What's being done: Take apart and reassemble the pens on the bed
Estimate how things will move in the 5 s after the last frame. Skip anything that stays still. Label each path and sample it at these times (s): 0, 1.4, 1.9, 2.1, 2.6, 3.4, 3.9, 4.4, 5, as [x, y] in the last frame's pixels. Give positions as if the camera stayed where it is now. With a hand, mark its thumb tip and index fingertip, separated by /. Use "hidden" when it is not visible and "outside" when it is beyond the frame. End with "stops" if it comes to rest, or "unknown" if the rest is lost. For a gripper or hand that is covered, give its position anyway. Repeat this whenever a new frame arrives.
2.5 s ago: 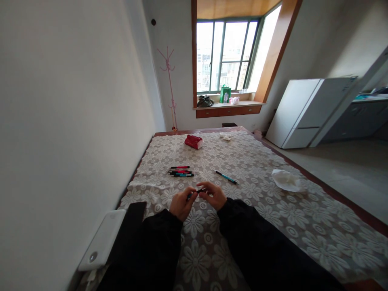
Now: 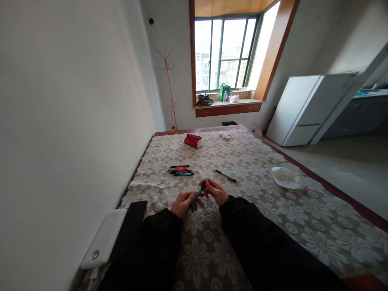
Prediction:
teal pen with black grip: [198, 196] [210, 176] [223, 175] stops
teal pen (barrel): [184, 175] [184, 175] [184, 175] [184, 175] [184, 175] [188, 183] [199, 184] [197, 191] [197, 188]
left hand: [198, 193]/[204, 196] [199, 193]/[199, 193] [198, 193]/[200, 194] [193, 190]/[196, 190] [191, 194]/[189, 183] [191, 187]/[193, 185] [195, 192]/[196, 190] [191, 191]/[192, 191] [191, 189]/[191, 192]
right hand: [206, 183]/[200, 186] [210, 179]/[209, 177] [225, 178]/[224, 176] [225, 177]/[224, 174] [199, 188]/[194, 179] [195, 192]/[195, 192] [198, 186]/[195, 186] [200, 190]/[197, 192] [196, 190]/[198, 190]

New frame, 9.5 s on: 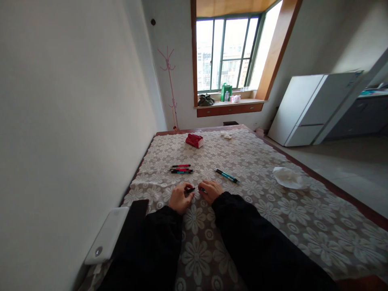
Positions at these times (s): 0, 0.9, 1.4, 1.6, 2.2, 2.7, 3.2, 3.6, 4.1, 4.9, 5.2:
teal pen (barrel): [203, 190] [204, 188] [204, 187] [206, 185] hidden hidden hidden [207, 189] [210, 189] [198, 189] [186, 182]
left hand: [192, 193]/[193, 189] [188, 191]/[193, 189] [186, 193]/[191, 188] [189, 196]/[192, 188] [187, 194]/[191, 189] [185, 191]/[189, 188] [184, 191]/[189, 189] [182, 190]/[186, 187] [184, 191]/[187, 187] [196, 190]/[196, 187] [180, 179]/[181, 180]
right hand: [200, 192]/[199, 191] [202, 192]/[197, 194] [207, 187]/[202, 187] [208, 186]/[204, 185] [201, 192]/[200, 190] [201, 192]/[199, 191] [201, 193]/[199, 191] [205, 190]/[202, 188] [211, 192]/[206, 188] [198, 191]/[198, 190] [203, 187]/[199, 187]

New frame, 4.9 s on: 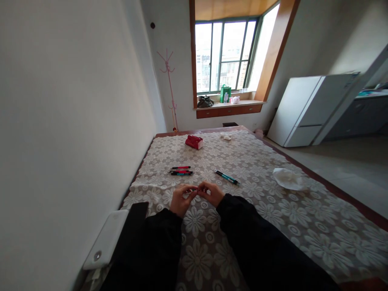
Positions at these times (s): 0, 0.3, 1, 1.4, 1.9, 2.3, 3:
teal pen (barrel): [199, 190] [186, 183] [179, 185] [184, 189] [186, 191] [188, 188] [190, 188]
thin pen ink refill: [198, 187] [199, 186] [202, 184] [203, 183] [199, 188] [208, 184] [208, 177]
left hand: [196, 191]/[197, 188] [180, 180]/[181, 181] [180, 181]/[182, 178] [189, 186]/[189, 178] [192, 188]/[191, 184] stops
right hand: [198, 192]/[198, 191] [204, 188]/[200, 188] [208, 186]/[205, 187] [203, 181]/[204, 181] [204, 187]/[203, 186] [208, 187]/[208, 186] [201, 193]/[206, 188]

